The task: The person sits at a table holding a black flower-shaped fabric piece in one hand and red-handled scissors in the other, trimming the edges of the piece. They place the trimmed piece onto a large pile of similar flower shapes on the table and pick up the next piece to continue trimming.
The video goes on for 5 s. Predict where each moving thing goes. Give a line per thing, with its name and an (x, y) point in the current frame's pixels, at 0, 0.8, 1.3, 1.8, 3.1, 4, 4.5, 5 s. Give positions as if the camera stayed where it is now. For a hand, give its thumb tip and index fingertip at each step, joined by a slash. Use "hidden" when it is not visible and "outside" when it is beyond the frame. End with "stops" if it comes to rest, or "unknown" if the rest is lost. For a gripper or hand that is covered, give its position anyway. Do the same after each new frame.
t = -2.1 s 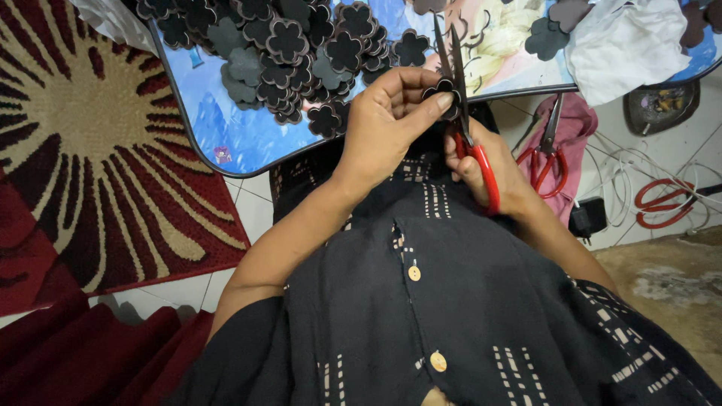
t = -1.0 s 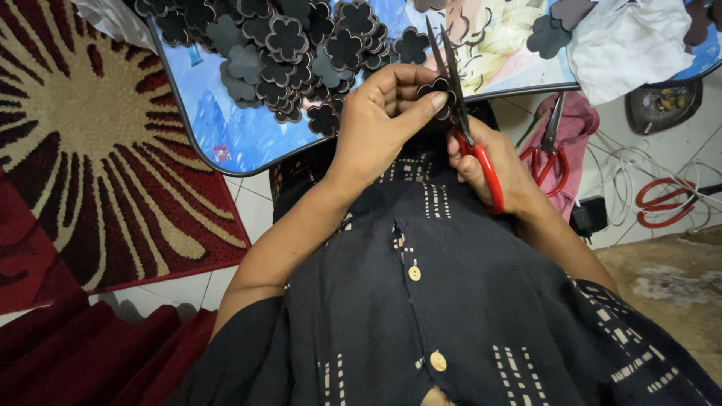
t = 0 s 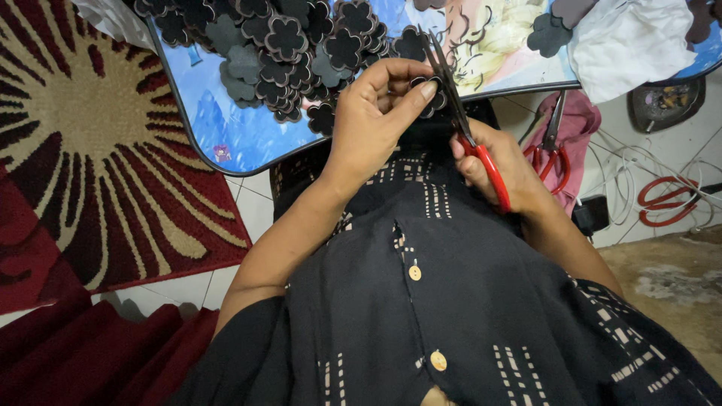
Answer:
red-handled scissors: (463, 122) (460, 121) (460, 120) (473, 113) (465, 122) (465, 121) (493, 102) (484, 110)
black fabric flower: (428, 96) (417, 86) (410, 84) (415, 80) (439, 99) (438, 96) outside outside
left hand: (429, 90)/(428, 74) (425, 87)/(411, 54) (419, 84)/(403, 43) (399, 65)/(406, 30) (433, 92)/(431, 77) (432, 86)/(431, 72) outside outside
right hand: (464, 165)/(462, 158) (461, 164)/(468, 161) (458, 163)/(471, 161) (468, 151)/(463, 150) (459, 166)/(456, 153) (459, 161)/(464, 157) (499, 136)/(473, 140) (481, 141)/(470, 141)

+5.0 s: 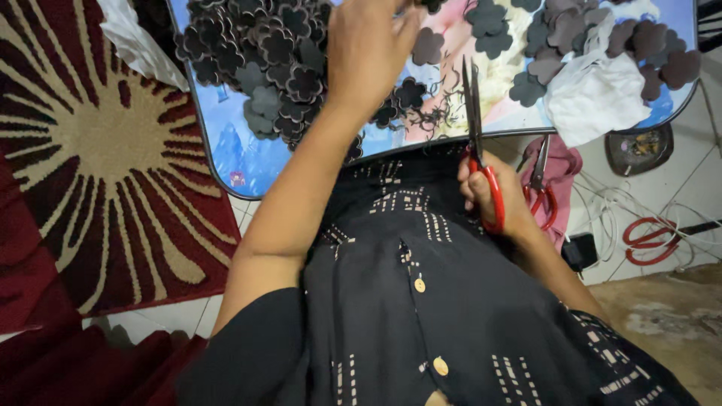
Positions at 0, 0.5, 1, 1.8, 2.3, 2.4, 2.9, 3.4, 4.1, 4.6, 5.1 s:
red-handled scissors: (476, 150) (469, 152) (470, 152) (483, 150) (499, 163) (506, 154) (469, 158) (510, 140) (520, 140) (492, 142) (463, 162)
black fabric flower: (410, 92) (410, 92) (412, 101) (404, 85) (394, 86) (400, 93) (436, 118) (460, 147) (455, 163) (447, 138) (437, 132)
bunch of thin black fabric trimmings: (435, 112) (435, 112) (435, 112) (435, 112) (463, 95) (468, 81) stops
left hand: (418, 13)/outside (424, 113)/(418, 82) (425, 112)/(417, 83) (408, 90)/(409, 68) (396, 96)/(385, 67) (406, 101)/(398, 72) (441, 123)/(442, 95) (457, 147)/(451, 137) (450, 116)/(449, 98) (439, 133)/(447, 121) (432, 132)/(435, 108)
right hand: (473, 177)/(464, 178) (460, 179)/(456, 180) (459, 181)/(458, 180) (481, 187)/(459, 171) (484, 190)/(500, 190) (494, 181)/(495, 181) (462, 201)/(447, 172) (460, 175)/(458, 157) (465, 169)/(472, 163) (470, 174)/(461, 163) (459, 207)/(446, 180)

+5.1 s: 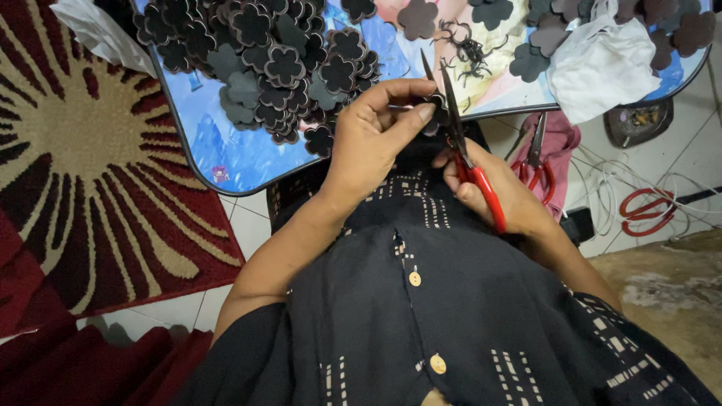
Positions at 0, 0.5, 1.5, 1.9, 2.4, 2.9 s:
red-handled scissors: (459, 142) (461, 139) (458, 140) (458, 139) (459, 139) (473, 126)
left hand: (425, 112)/(428, 85) (431, 116)/(426, 100) (431, 116)/(424, 103) (430, 116)/(424, 103) (428, 115)/(423, 102) (425, 107)/(416, 81)
right hand: (457, 191)/(441, 162) (458, 185)/(444, 161) (456, 185)/(444, 164) (454, 185)/(445, 163) (459, 184)/(448, 168) (468, 175)/(457, 158)

